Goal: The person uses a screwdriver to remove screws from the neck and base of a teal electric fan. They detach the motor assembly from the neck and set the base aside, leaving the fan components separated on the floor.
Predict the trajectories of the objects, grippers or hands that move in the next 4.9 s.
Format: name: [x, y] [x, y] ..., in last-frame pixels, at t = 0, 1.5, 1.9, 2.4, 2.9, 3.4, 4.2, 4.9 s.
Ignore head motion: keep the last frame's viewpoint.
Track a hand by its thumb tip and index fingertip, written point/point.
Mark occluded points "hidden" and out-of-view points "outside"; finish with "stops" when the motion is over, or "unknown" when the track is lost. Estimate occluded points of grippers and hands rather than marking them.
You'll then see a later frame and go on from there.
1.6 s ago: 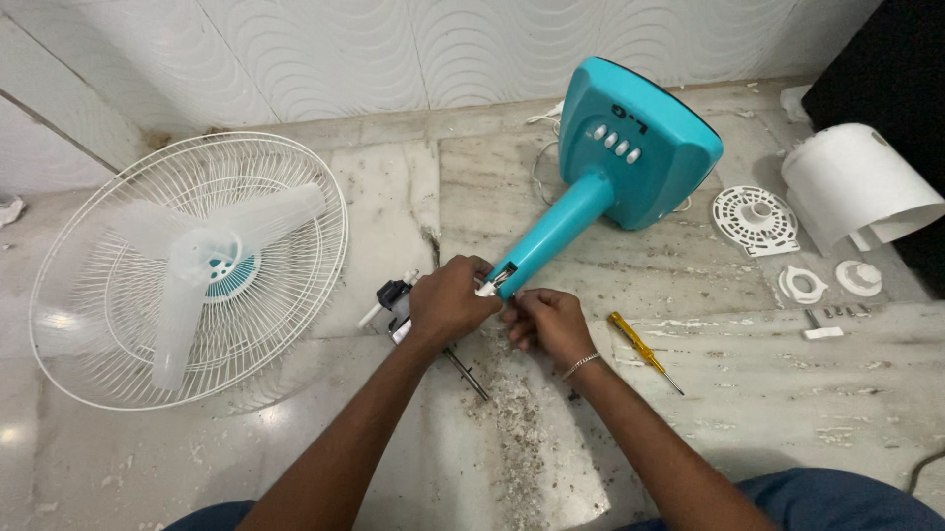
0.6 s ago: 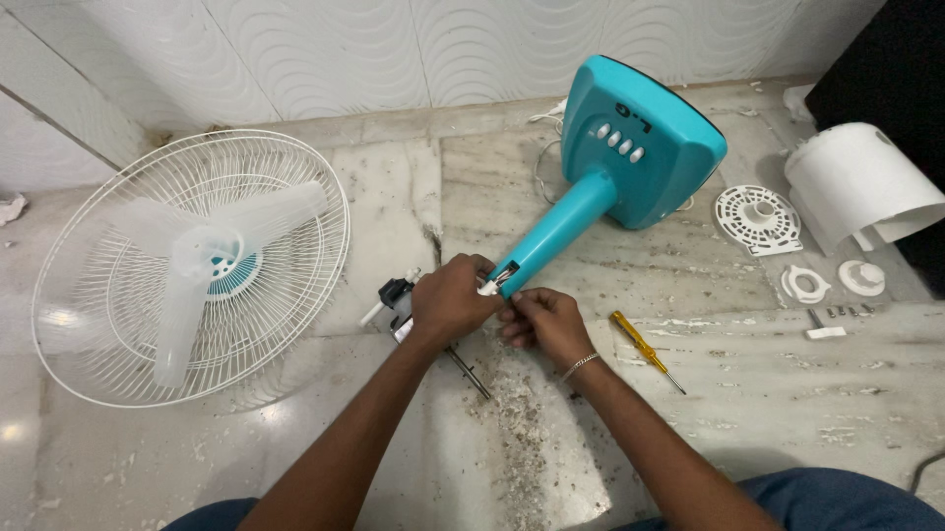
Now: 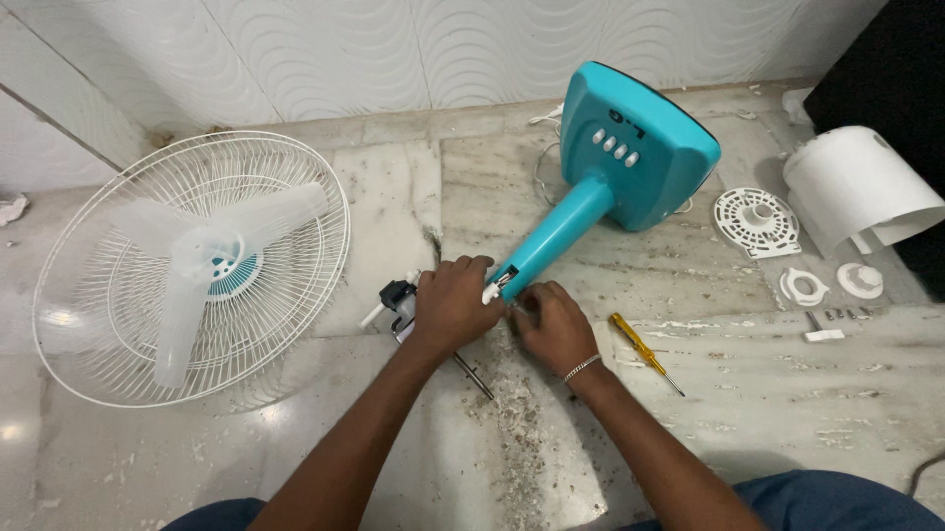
left hand: [500, 304]/[488, 263] [503, 332]/[481, 272] [499, 339]/[483, 284] [499, 339]/[483, 285] [499, 339]/[484, 283] [499, 339]/[485, 283] [432, 254]/[413, 240] [502, 312]/[481, 278]
right hand: [518, 312]/[526, 299] [810, 298]/[822, 283] [830, 302]/[835, 294] [801, 314]/[805, 304] [746, 319]/[749, 308] [717, 330]/[711, 308] [575, 308]/[572, 304] [617, 318]/[639, 300]

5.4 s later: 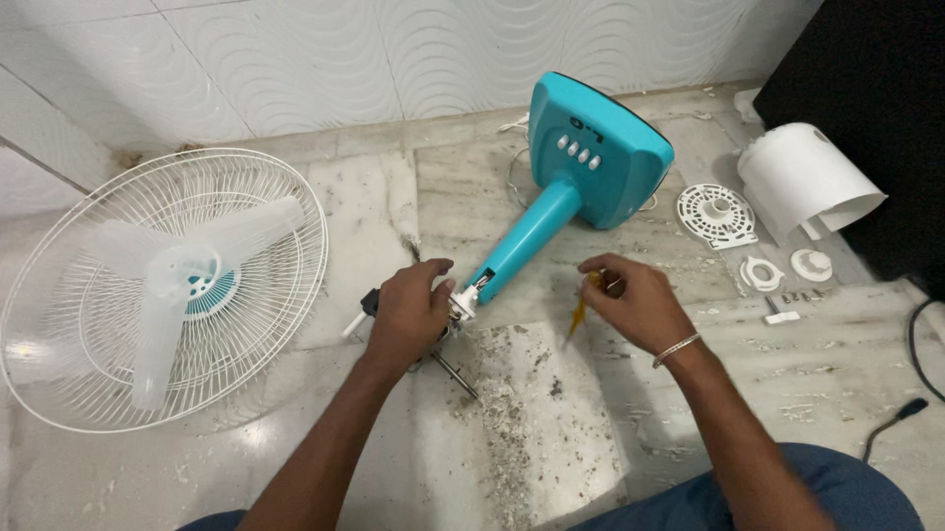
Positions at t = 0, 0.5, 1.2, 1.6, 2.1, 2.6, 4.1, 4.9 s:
teal fan base with neck: [574, 178] [574, 178] [574, 178] [574, 178] [574, 178] [574, 178] [581, 216] [584, 214]
fan motor assembly: [411, 319] [410, 319] [409, 317] [406, 316] [407, 318] [407, 317] [377, 318] [380, 309]
yellow screwdriver: [582, 308] [544, 312] [536, 316] [568, 311] [593, 314] [604, 326] stops
left hand: [450, 281]/[447, 263] [456, 286]/[444, 267] [456, 288]/[448, 275] [481, 312]/[446, 281] [474, 319]/[446, 295] [473, 320]/[441, 294] [459, 310]/[437, 259] [443, 283]/[419, 245]
right hand: [586, 294]/[586, 276] [573, 314]/[574, 316] [562, 319]/[564, 322] [598, 321]/[589, 310] [612, 322]/[618, 293] [615, 214]/[678, 123] [611, 299]/[649, 284] [487, 302]/[480, 288]

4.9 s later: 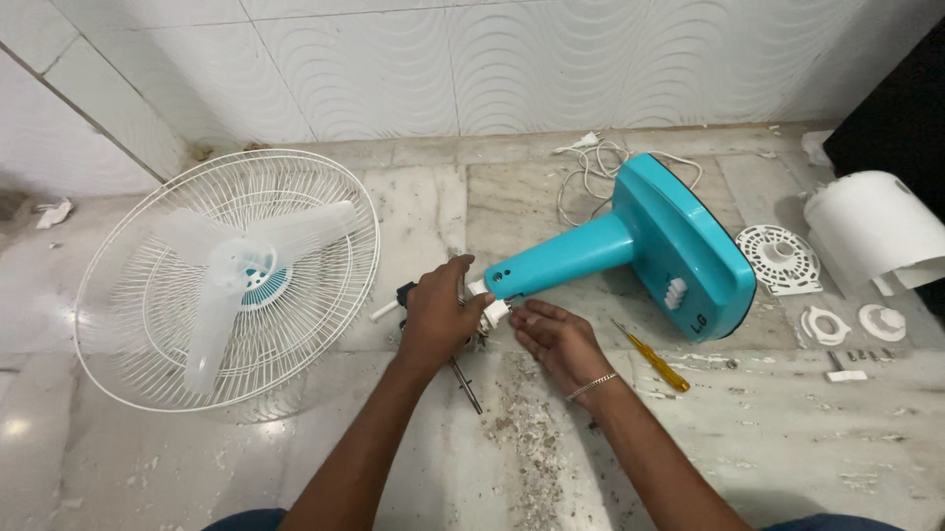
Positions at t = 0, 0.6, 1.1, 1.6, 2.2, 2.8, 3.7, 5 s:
long metal bolt: hidden [495, 273] [495, 273] hidden hidden [522, 286] [525, 298] [508, 294]
left hand: [492, 297]/[471, 258] [480, 296]/[477, 265] [490, 291]/[487, 266] [496, 280]/[489, 273] [489, 258]/[478, 256] [507, 298]/[503, 287] [516, 283]/[525, 290] [491, 280]/[503, 275]
right hand: [532, 320]/[525, 305] [511, 303]/[500, 296] [503, 300]/[503, 296] [509, 303]/[498, 297] [547, 297]/[531, 296] [643, 333]/[628, 328] [695, 322]/[728, 344] [704, 371]/[721, 366]

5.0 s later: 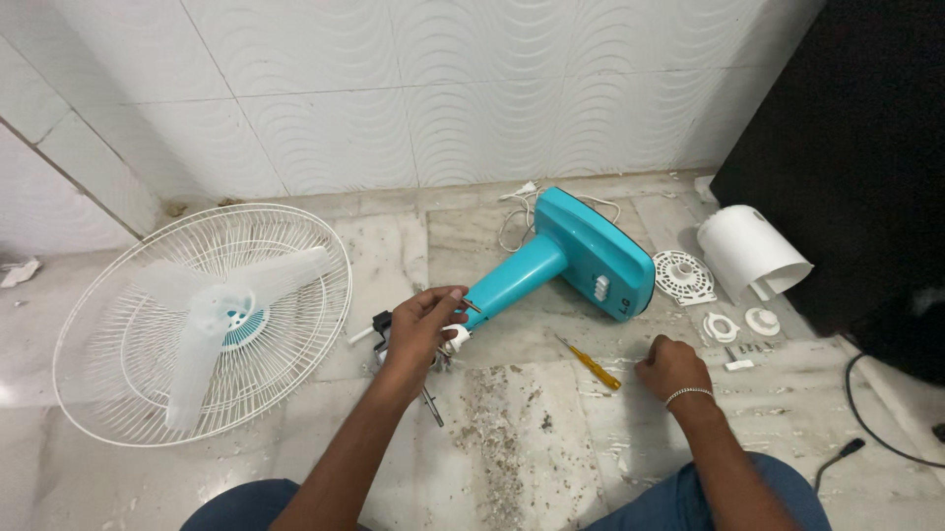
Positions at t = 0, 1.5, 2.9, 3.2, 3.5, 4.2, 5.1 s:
long metal bolt: [471, 305] [515, 323] [524, 332] stops
left hand: [456, 294]/[466, 291] [498, 325]/[502, 320] [511, 337]/[513, 323] stops
right hand: [642, 366]/[654, 361] [542, 330]/[535, 317] [553, 317]/[537, 344] [539, 341]/[538, 328] [553, 325]/[542, 351] [549, 330]/[538, 351] [542, 343]/[540, 328]

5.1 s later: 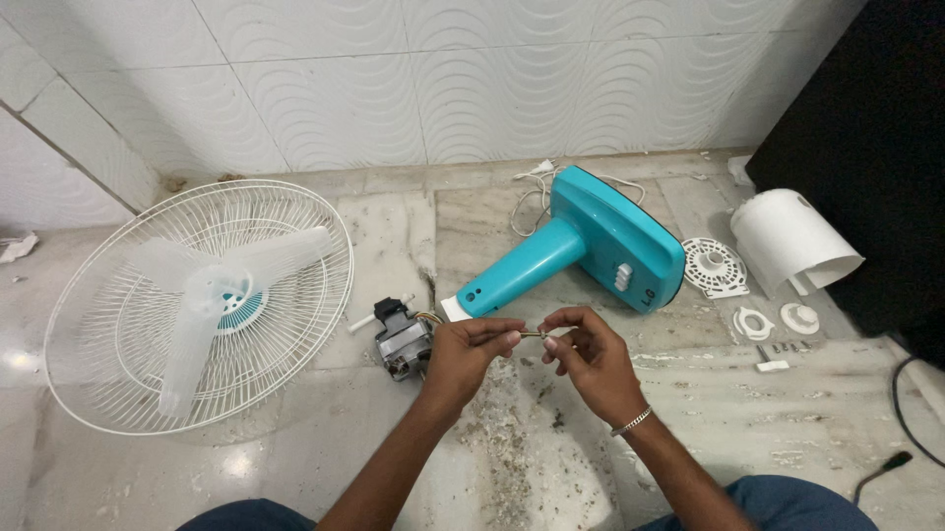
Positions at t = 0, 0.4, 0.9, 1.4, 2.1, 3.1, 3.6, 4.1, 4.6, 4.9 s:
yellow screwdriver: hidden hidden hidden [613, 365] [613, 365] [613, 365] [613, 365] [613, 365] [613, 365] [579, 357]
long metal bolt: [532, 333] [531, 334] [530, 334] [536, 339] [598, 300] [738, 346] [731, 353] [724, 361] [716, 370] [716, 370]
left hand: [517, 338]/[519, 324] [517, 340]/[520, 324] [516, 336]/[518, 321] [525, 343]/[529, 334] [501, 324]/[494, 298] [472, 355]/[440, 302] [473, 356]/[441, 303] [465, 322]/[433, 265] [441, 332]/[401, 276] [455, 351]/[412, 293]
right hand: [551, 342]/[549, 326] [558, 329]/[547, 330] [567, 321]/[548, 333] [546, 339]/[542, 327] [606, 300]/[606, 286] [736, 362]/[728, 346] [727, 365]/[732, 345] [692, 294]/[717, 307] [606, 334]/[617, 329] [591, 376]/[604, 355]

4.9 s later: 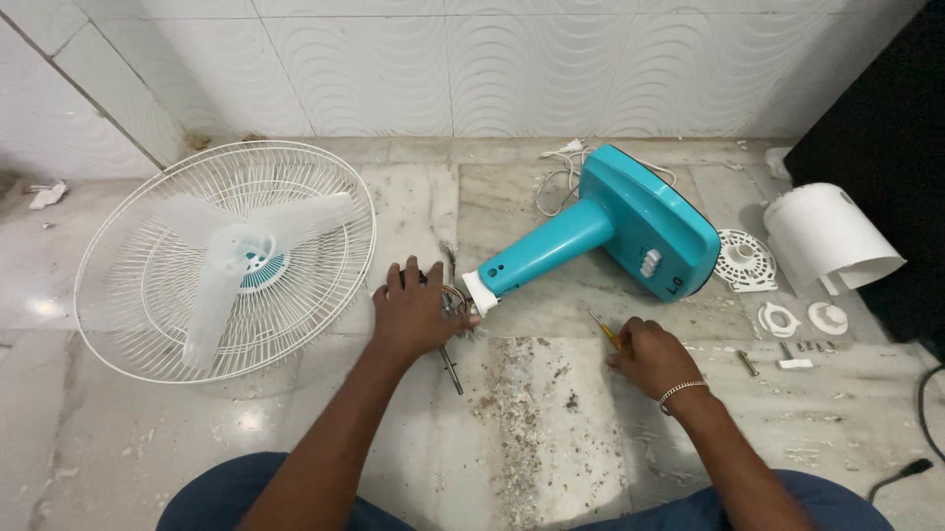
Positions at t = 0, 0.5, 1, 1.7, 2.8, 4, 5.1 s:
fan motor assembly: [431, 308] [433, 307] [430, 307] [431, 303] [414, 302] [419, 276] [423, 270]
yellow screwdriver: [613, 338] [588, 326] [613, 340] [622, 384] stops
left hand: [476, 326]/[437, 265] [472, 339]/[456, 277] [443, 344]/[464, 308] [481, 336]/[462, 267] [455, 328]/[453, 277] [419, 238]/[378, 200] [405, 310]/[402, 312]
right hand: [612, 361]/[627, 341] [588, 335]/[595, 322] [609, 352]/[626, 342] [704, 251]/[734, 236] [670, 259]/[726, 232] [672, 274]/[722, 246] [669, 266]/[702, 236]

